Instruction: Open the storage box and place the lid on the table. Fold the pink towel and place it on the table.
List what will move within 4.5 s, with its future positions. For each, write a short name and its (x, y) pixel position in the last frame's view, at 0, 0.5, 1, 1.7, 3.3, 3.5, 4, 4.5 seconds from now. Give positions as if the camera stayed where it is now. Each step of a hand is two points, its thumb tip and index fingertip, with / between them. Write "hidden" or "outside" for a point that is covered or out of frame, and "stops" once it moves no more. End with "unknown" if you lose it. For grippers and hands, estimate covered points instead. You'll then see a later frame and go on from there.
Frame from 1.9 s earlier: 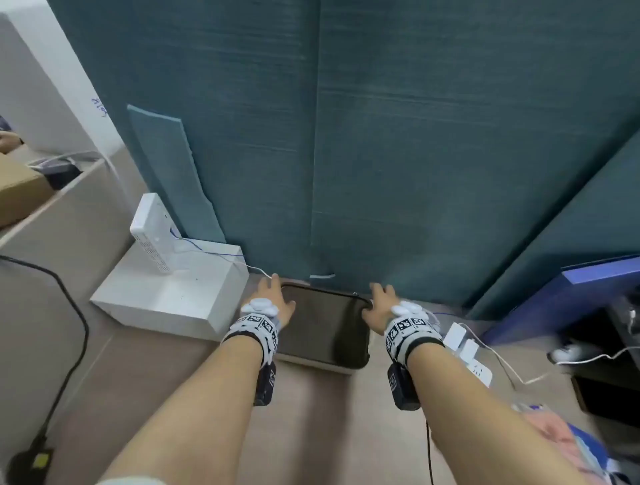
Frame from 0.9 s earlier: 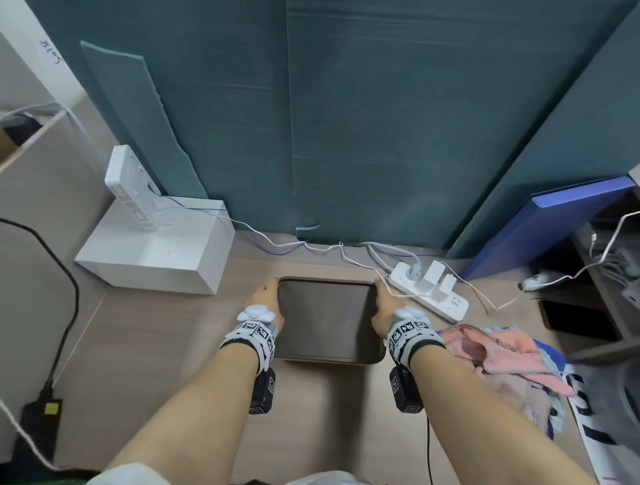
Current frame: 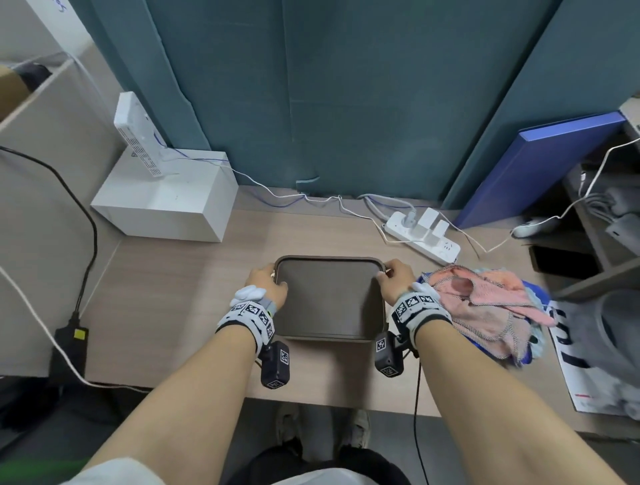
dark translucent box lid: (329, 298) (335, 295) (345, 296) (353, 218) (328, 210) (334, 225) stops
cream storage box with handles: (328, 339) (342, 300) (342, 300) (342, 300) (342, 300) (342, 300) (340, 299) (341, 270)
left hand: (283, 283)/(283, 272) (287, 287)/(284, 264) (288, 295)/(291, 269) (280, 221)/(290, 225) (297, 233)/(288, 244) (292, 242)/(286, 249) (285, 277)/(281, 287) (280, 257)/(280, 251)
right hand: (378, 273)/(381, 270) (385, 259)/(387, 269) (394, 261)/(394, 267) (412, 211)/(405, 206) (373, 247)/(374, 248) (380, 246)/(381, 247) (398, 283)/(405, 289) (397, 257)/(399, 264)

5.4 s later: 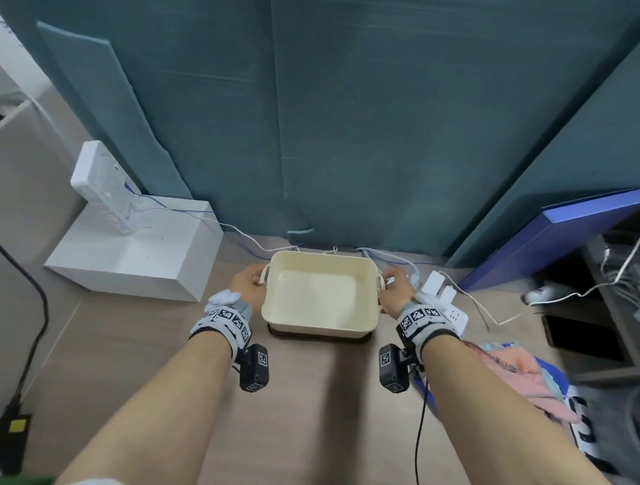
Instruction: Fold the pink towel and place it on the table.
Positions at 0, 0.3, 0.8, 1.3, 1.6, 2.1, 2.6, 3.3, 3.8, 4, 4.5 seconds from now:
pink towel with grey trim: (515, 374) (515, 374) (515, 374) (488, 374) (497, 378) (461, 378) (339, 375) (326, 427) (327, 406) (327, 407) (322, 415)
left hand: (264, 285)/(272, 280) (271, 279)/(262, 265) (434, 371)/(437, 354) (458, 381)/(455, 366) (467, 372)/(462, 366) (433, 334)/(417, 336) (280, 357)/(288, 356) (276, 412)/(280, 410) (277, 376)/(281, 365) (275, 379)/(276, 358) (279, 434)/(281, 425)
right hand: (376, 288)/(381, 281) (386, 292)/(391, 284) (494, 402)/(490, 387) (492, 398)/(494, 396) (507, 400)/(515, 398) (527, 364)/(530, 370) (418, 371)/(415, 375) (380, 428)/(385, 435) (371, 385)/(378, 387) (368, 388)/(384, 384) (361, 434)/(364, 439)

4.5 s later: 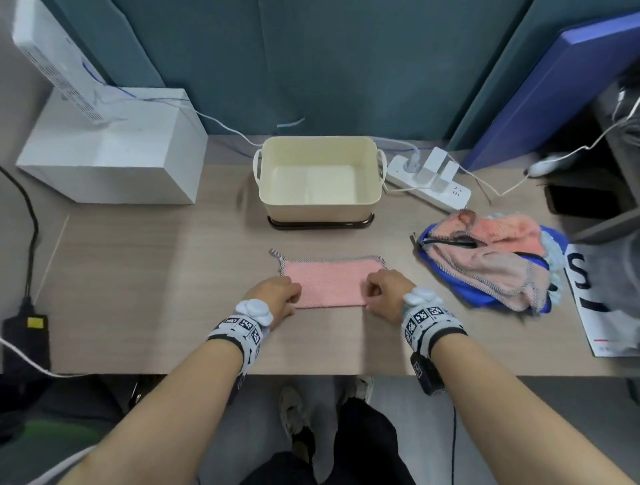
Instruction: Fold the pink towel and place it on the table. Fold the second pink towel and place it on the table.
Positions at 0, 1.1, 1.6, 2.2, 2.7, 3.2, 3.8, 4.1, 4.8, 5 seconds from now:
pink towel with grey trim: (331, 283) (329, 279) (337, 275) (341, 275) (308, 268) (306, 269) (304, 274) (303, 273) (264, 260) (263, 260)
left hand: (292, 308)/(293, 300) (280, 264)/(281, 261) (300, 263)/(298, 260) (340, 291)/(338, 283) (297, 265)/(294, 251) (294, 266)/(283, 256) (284, 269)/(280, 256) (287, 267)/(277, 261) (241, 259)/(235, 258) (247, 264)/(237, 258)
right hand: (370, 298)/(373, 300) (368, 284)/(374, 288) (369, 278)/(380, 266) (364, 279)/(369, 270) (337, 283)/(329, 270) (327, 307)/(324, 283) (327, 274)/(334, 278) (322, 283)/(331, 279) (285, 260)/(297, 257) (282, 262)/(295, 262)

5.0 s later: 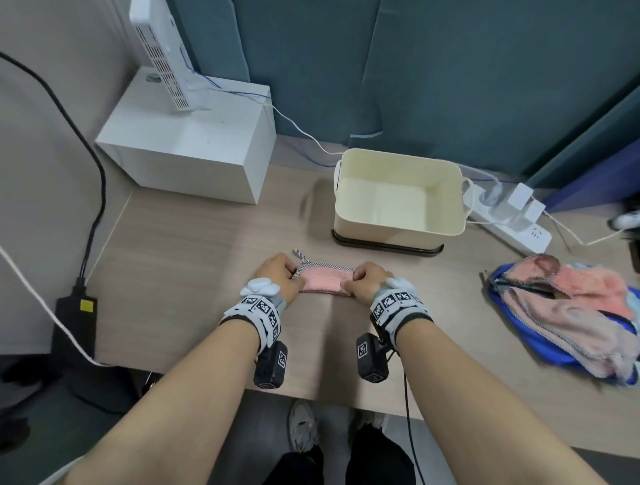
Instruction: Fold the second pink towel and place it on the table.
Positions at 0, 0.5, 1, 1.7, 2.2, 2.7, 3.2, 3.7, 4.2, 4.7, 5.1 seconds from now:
pale pink towel with grey trim: (570, 328) (570, 328) (528, 308) (534, 307) (505, 278) (495, 268) (435, 348) (432, 324) (429, 322) (423, 321) (420, 333)
left hand: (306, 281)/(296, 272) (404, 296)/(405, 291) (515, 306)/(515, 290) (509, 279)/(496, 273) (455, 247)/(450, 245) (435, 241)/(427, 240) (380, 376)/(376, 371) (391, 295)/(389, 289) (383, 295)/(391, 278) (383, 350)/(384, 336) (373, 347)/(380, 344)
right hand: (341, 284)/(353, 285) (462, 296)/(461, 294) (535, 319)/(547, 311) (573, 300)/(571, 296) (592, 276)/(584, 274) (576, 266)/(590, 263) (488, 397)/(505, 405) (486, 319)/(499, 323) (476, 311)/(493, 305) (460, 354)/(462, 343) (452, 376)/(455, 356)

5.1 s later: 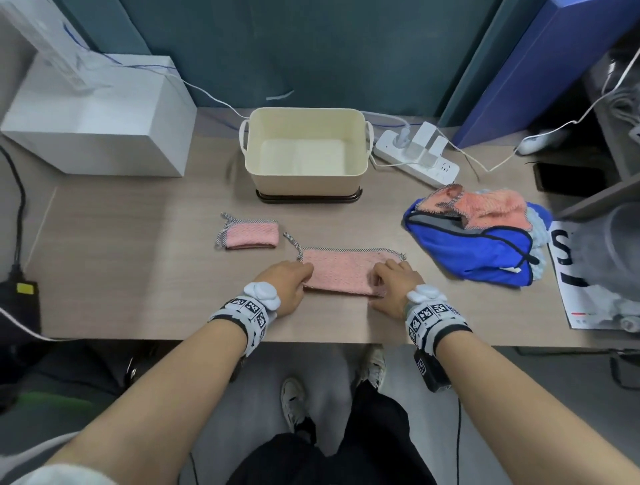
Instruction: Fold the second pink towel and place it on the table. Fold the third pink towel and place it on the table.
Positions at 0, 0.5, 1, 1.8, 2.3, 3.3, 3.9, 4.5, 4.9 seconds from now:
pale pink towel with grey trim: (345, 271) (343, 275) (345, 269) (340, 272) (336, 271) (318, 275) (248, 280) (247, 264) (256, 261)
left hand: (297, 287)/(303, 283) (292, 270)/(293, 265) (297, 260)/(291, 253) (313, 287)/(320, 277) (379, 290)/(371, 278) (302, 274)/(285, 267) (232, 277)/(218, 278) (233, 264)/(218, 267) (244, 246)/(231, 240)
right hand: (373, 303)/(374, 285) (386, 284)/(389, 282) (387, 263)/(395, 260) (368, 280)/(360, 278) (382, 274)/(392, 271) (336, 277)/(343, 276) (270, 277)/(278, 262) (267, 254)/(287, 240) (296, 238)/(308, 231)

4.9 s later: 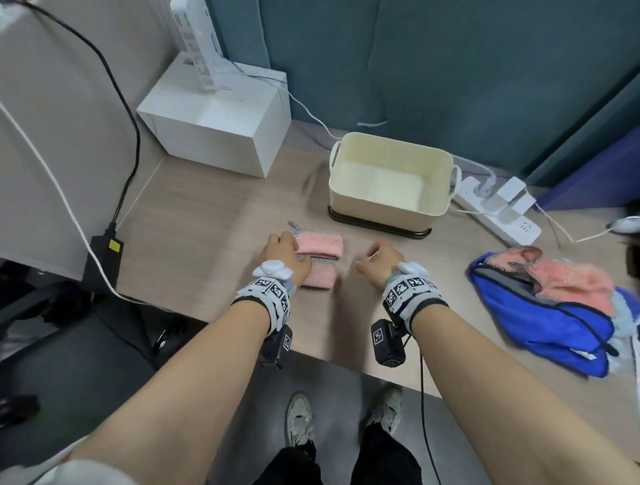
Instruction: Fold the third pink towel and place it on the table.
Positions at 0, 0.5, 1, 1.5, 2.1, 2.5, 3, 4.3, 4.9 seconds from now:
salmon pink fluffy towel: (563, 280) (563, 280) (520, 272) (506, 252) (466, 245) (438, 298) (441, 276) (409, 307) (395, 326)
left hand: (306, 258)/(296, 249) (487, 286)/(489, 279) (492, 266)/(489, 256) (485, 229)/(489, 230) (418, 229)/(429, 226) (408, 250)/(415, 249) (393, 283)/(395, 281) (386, 297)/(388, 290) (354, 328)/(361, 329)
right hand: (357, 262)/(368, 258) (526, 291)/(522, 270) (536, 293)/(554, 287) (575, 256)/(574, 255) (557, 244)/(568, 248) (540, 273)/(547, 277) (508, 317)/(513, 320) (455, 311)/(458, 306) (427, 376)/(428, 360)

